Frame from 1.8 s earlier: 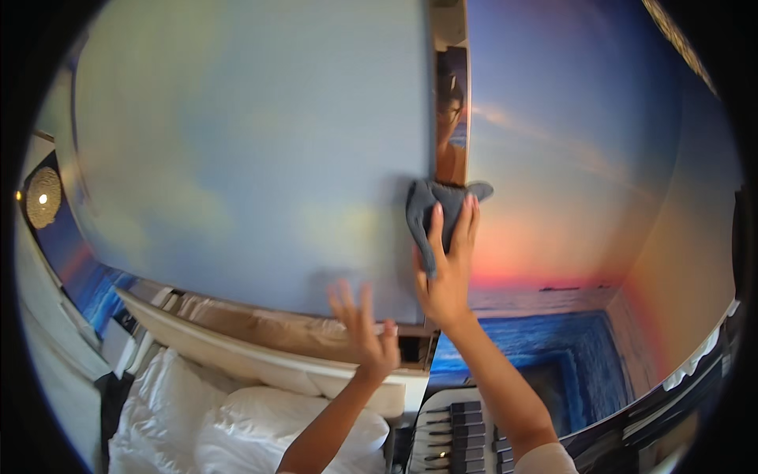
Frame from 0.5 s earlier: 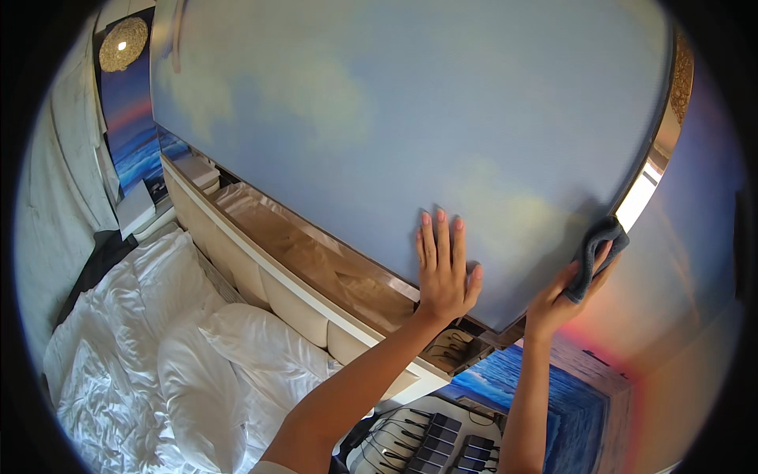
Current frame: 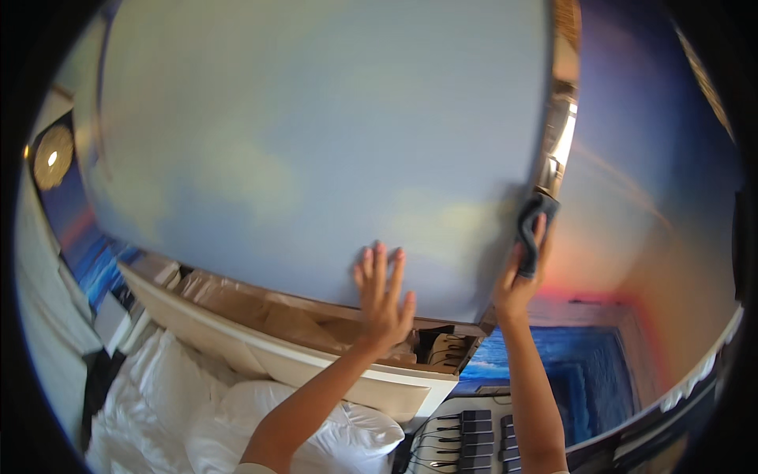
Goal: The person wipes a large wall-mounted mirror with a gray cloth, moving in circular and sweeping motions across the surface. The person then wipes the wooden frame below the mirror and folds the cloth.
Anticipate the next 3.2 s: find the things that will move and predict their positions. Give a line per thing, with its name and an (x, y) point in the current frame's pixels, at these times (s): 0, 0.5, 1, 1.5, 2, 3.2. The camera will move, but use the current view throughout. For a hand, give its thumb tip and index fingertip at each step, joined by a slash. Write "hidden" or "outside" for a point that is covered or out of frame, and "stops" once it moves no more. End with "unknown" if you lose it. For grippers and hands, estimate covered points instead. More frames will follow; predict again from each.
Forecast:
gray cloth: (535, 225) (494, 325) (497, 299) (488, 360) (530, 221) (507, 249)
left hand: (410, 290)/(397, 253) (403, 286)/(396, 247) (393, 286)/(390, 250) (391, 284)/(384, 247) (386, 284)/(381, 249) (382, 284)/(378, 250)
right hand: (522, 243)/(541, 215) (473, 328)/(498, 315) (468, 295)/(491, 268) (506, 354)/(494, 345) (483, 247)/(508, 205) (483, 282)/(491, 249)

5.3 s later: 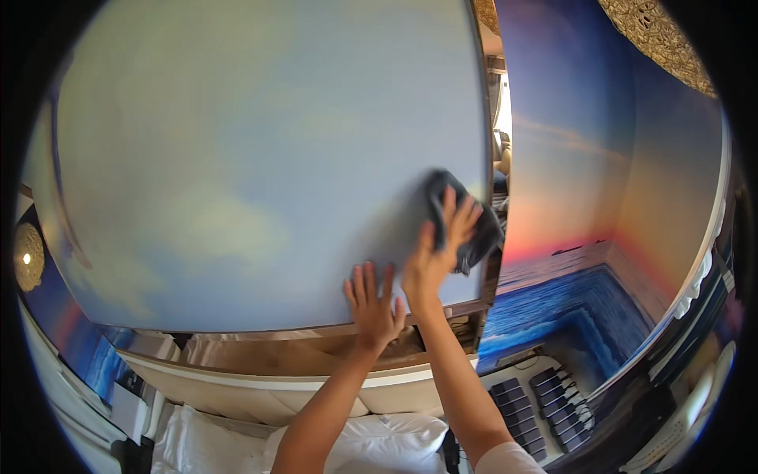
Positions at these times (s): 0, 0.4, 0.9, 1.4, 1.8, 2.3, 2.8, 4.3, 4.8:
gray cloth: (461, 223) (398, 225) (427, 215) (460, 214) (457, 220) (463, 216) (481, 215) (472, 217) (413, 234)
left hand: (390, 300)/(380, 272) (322, 324)/(325, 310) (320, 345)/(334, 342) (357, 339)/(370, 329) (352, 361)/(365, 351) (323, 358)/(337, 346) (309, 355)/(323, 347) (321, 348)/(331, 339) (296, 341)/(309, 333)
right hand: (415, 232)/(433, 200) (384, 258)/(380, 226) (394, 238)/(386, 204) (429, 234)/(431, 196) (422, 247)/(426, 206) (414, 226)/(428, 190) (433, 222)/(449, 191) (429, 217)/(466, 192) (359, 256)/(372, 219)

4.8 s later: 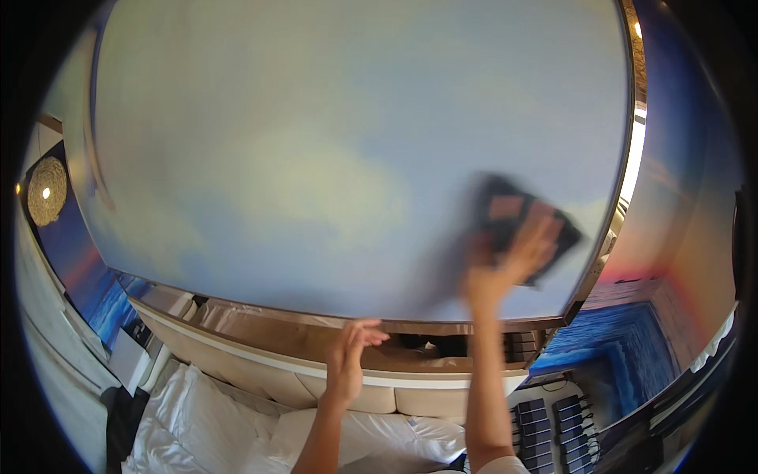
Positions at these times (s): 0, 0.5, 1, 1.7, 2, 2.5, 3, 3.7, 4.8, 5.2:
gray cloth: (526, 231) (426, 253) (419, 281) (429, 226) (426, 187) (382, 301) (413, 290) (444, 283) (553, 263) (543, 264)
left hand: (361, 329)/(375, 321) (325, 327)/(323, 305) (365, 333)/(352, 305) (339, 352)/(330, 328) (382, 350)/(373, 326) (371, 349)/(363, 327) (352, 348)/(347, 329) (405, 358)/(402, 339) (385, 347)/(384, 329) (336, 351)/(336, 335)
right hand: (458, 244)/(489, 205) (418, 277)/(431, 234) (422, 311)/(414, 269) (418, 258)/(401, 220) (425, 248)/(391, 225) (398, 309)/(363, 295) (419, 316)/(395, 291) (431, 308)/(438, 275) (493, 272)/(512, 238) (488, 273)/(504, 245)

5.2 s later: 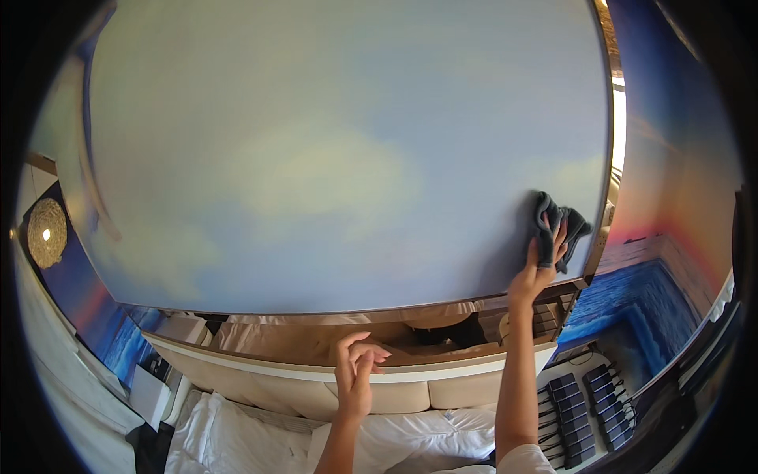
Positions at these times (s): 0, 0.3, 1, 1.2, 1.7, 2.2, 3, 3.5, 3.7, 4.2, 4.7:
gray cloth: (558, 232) (452, 255) (558, 244) (530, 241) (575, 193) (437, 226) (568, 267) (485, 352) (483, 365) (328, 289) (377, 231)
left hand: (371, 349)/(368, 333) (382, 341)/(380, 323) (416, 329)/(414, 314) (393, 333)/(389, 318) (380, 352)/(373, 335) (384, 354)/(379, 336) (446, 345)/(438, 328) (455, 374)/(426, 332) (478, 389)/(469, 346) (349, 289)/(327, 273) (433, 240)/(412, 209)
right hand: (508, 249)/(518, 219) (449, 289)/(438, 258) (522, 266)/(534, 237) (528, 266)/(528, 238) (539, 212)/(538, 186) (437, 271)/(422, 251) (546, 287)/(545, 264) (506, 325)/(488, 323) (496, 339)/(480, 341) (517, 335)/(499, 331) (544, 355)/(525, 354)

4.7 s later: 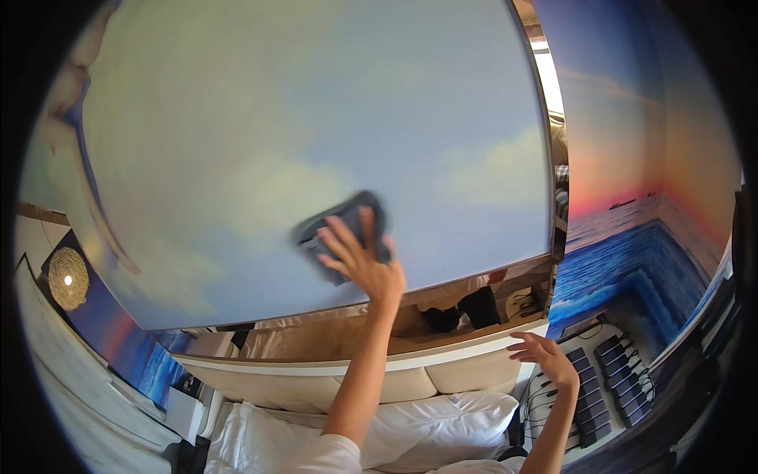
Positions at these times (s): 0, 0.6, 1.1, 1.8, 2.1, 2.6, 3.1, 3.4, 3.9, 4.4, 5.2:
gray cloth: (343, 237) (399, 266) (380, 276) (447, 247) (371, 185) (367, 205) (382, 208) (378, 237) (369, 183) (417, 163) (496, 232)
left hand: (394, 237)/(372, 213) (432, 281)/(423, 252) (446, 274)/(409, 255) (472, 258)/(467, 231) (423, 197)/(410, 169) (420, 225)/(412, 194) (427, 238)/(431, 207) (411, 265)/(416, 234) (418, 213)/(423, 178) (472, 187)/(467, 154) (528, 253)/(535, 217)
right hand: (526, 334)/(511, 334) (515, 335)/(501, 339) (516, 349)/(504, 354) (549, 331)/(538, 342) (563, 327)/(552, 337) (514, 335)/(504, 344) (497, 341)/(487, 347) (495, 341)/(486, 346) (496, 338)/(487, 342) (518, 344)/(507, 351) (539, 348)/(531, 357)

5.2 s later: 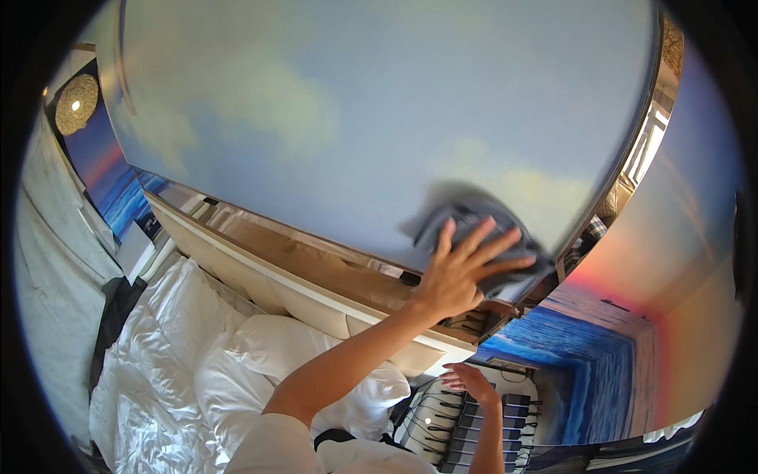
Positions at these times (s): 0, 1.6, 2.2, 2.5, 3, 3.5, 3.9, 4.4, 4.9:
gray cloth: (481, 244) (494, 195) (448, 202) (484, 272) (462, 231) (507, 124) (454, 155) (363, 113) (371, 174)
left hand: (498, 284)/(527, 260) (522, 231)/(546, 198) (492, 244)/(499, 205) (502, 299)/(522, 273) (465, 258)/(501, 234) (551, 180)/(565, 126) (487, 207)/(502, 156) (390, 168)/(423, 130) (391, 210)/(415, 183)
right hand: (456, 366)/(444, 367) (471, 384)/(459, 384) (456, 375)/(445, 375) (459, 375)/(447, 377) (455, 377)/(443, 379) (438, 366)/(427, 366) (436, 358)/(425, 359) (398, 346)/(389, 347) (392, 356)/(384, 356)

